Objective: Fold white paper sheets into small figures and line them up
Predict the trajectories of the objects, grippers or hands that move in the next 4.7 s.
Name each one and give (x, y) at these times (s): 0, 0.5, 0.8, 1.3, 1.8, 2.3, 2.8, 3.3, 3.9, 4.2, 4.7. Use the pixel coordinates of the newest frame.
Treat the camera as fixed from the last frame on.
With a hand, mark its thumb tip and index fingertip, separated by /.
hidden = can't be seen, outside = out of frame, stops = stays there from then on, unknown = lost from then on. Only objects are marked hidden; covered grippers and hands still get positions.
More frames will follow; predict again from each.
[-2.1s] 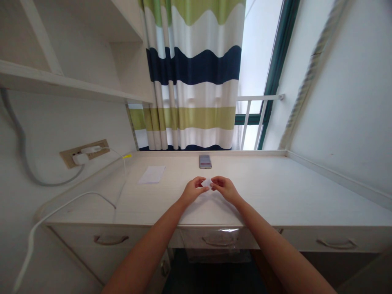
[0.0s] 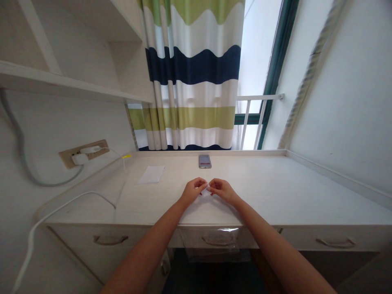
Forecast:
small folded white paper boat: (206, 190) (207, 187) (208, 179) stops
left hand: (208, 185)/(207, 186) (206, 181)/(205, 183) (199, 175)/(198, 176) (206, 185)/(200, 180) (206, 184)/(204, 180) (205, 183)/(206, 182) (207, 186)/(207, 183) (207, 184)/(203, 181) (208, 188)/(205, 183) (209, 188)/(205, 181) (206, 183)/(205, 179)
right hand: (208, 188)/(209, 189) (210, 183)/(211, 185) (216, 176)/(216, 177) (217, 176)/(218, 177) (217, 176)/(217, 177) (214, 179)/(216, 177) (210, 187)/(211, 183) (211, 184)/(211, 183) (209, 186)/(211, 182) (210, 186)/(210, 188) (211, 184)/(211, 184)

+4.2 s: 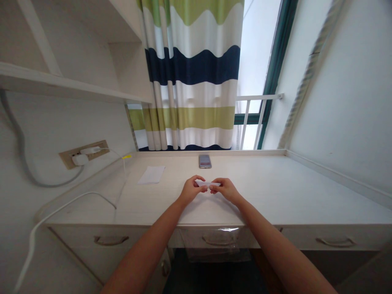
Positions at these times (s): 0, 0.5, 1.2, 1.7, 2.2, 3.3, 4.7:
left hand: (208, 188)/(205, 181) (206, 183)/(204, 179) (201, 177)/(203, 180) (205, 180)/(204, 177) (207, 184)/(206, 179) stops
right hand: (209, 187)/(210, 188) (211, 184)/(211, 184) (212, 181)/(210, 180) (209, 184)/(209, 183) (209, 186)/(209, 186) (211, 188)/(213, 187) (212, 183)/(214, 184)

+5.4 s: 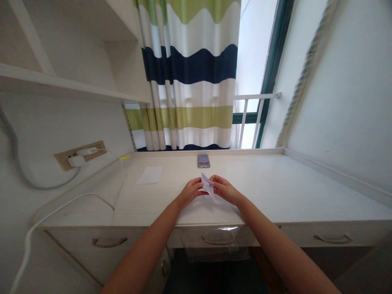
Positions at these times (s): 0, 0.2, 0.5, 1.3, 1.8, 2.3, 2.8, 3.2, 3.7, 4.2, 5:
small folded white paper boat: (208, 185) (208, 184) (209, 185) (222, 160) (224, 153) (225, 154) (225, 154) (222, 154) stops
left hand: (205, 184)/(209, 182) (205, 184)/(208, 181) (206, 185)/(209, 182) (218, 157)/(218, 160) (221, 154)/(221, 153) (221, 154)/(222, 154) (220, 153)/(221, 153) (203, 145)/(202, 146) (159, 159)/(160, 159) (157, 176)/(156, 173) (156, 173)/(155, 170)
right hand: (211, 183)/(213, 184) (212, 183)/(214, 183) (213, 183)/(213, 182) (227, 157)/(228, 160) (229, 152)/(229, 152) (230, 153)/(230, 152) (232, 152)/(232, 153) (223, 149)/(224, 150) (169, 164)/(168, 165) (158, 174)/(161, 168) (156, 169)/(156, 163)

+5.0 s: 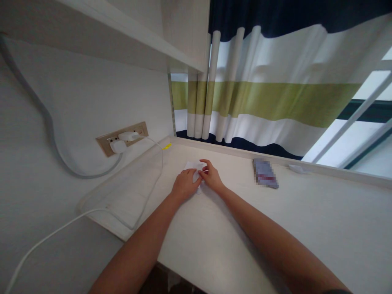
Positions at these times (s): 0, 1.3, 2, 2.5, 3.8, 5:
white paper sheet: (195, 173) (291, 208) (297, 234) (299, 235) (295, 232) (296, 241)
left hand: (199, 177)/(197, 171) (275, 201)/(270, 202) (281, 227)/(271, 224) (283, 230)/(274, 216) (292, 242)/(283, 231) (291, 240)/(280, 233)
right hand: (200, 171)/(200, 161) (308, 215)/(310, 220) (319, 248)/(315, 244) (321, 245)/(313, 231) (315, 257)/(310, 242) (316, 255)/(309, 250)

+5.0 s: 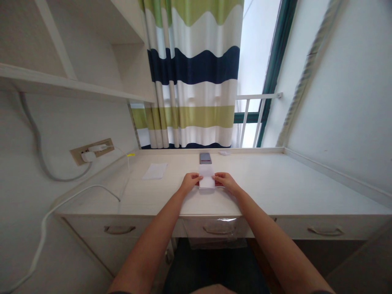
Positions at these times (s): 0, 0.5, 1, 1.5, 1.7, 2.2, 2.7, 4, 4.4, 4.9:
right hand: (212, 178)/(213, 179) (211, 179)/(213, 180) (210, 181)/(213, 181) (210, 180)/(212, 181) (210, 180)/(212, 181) (213, 177)/(214, 177) (214, 175)/(215, 176) (218, 171)/(218, 171) (215, 173)/(214, 174) (214, 176)/(212, 173)

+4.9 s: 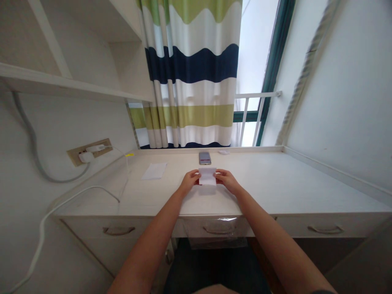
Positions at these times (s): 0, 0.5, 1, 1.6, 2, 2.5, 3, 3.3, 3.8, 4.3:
white paper sheet: (208, 176) (207, 179) (206, 180) (205, 180) (206, 180) (206, 180) (207, 183) (205, 183) (207, 184) (209, 185)
left hand: (203, 175)/(203, 173) (204, 178)/(205, 176) (206, 179)/(204, 177) (207, 180)/(205, 178) (207, 180)/(205, 177) (207, 181)/(205, 177) (208, 181)/(206, 180) stops
right hand: (214, 175)/(212, 173) (212, 177)/(211, 174) (210, 179)/(211, 177) (210, 181)/(211, 178) (209, 180)/(211, 179) stops

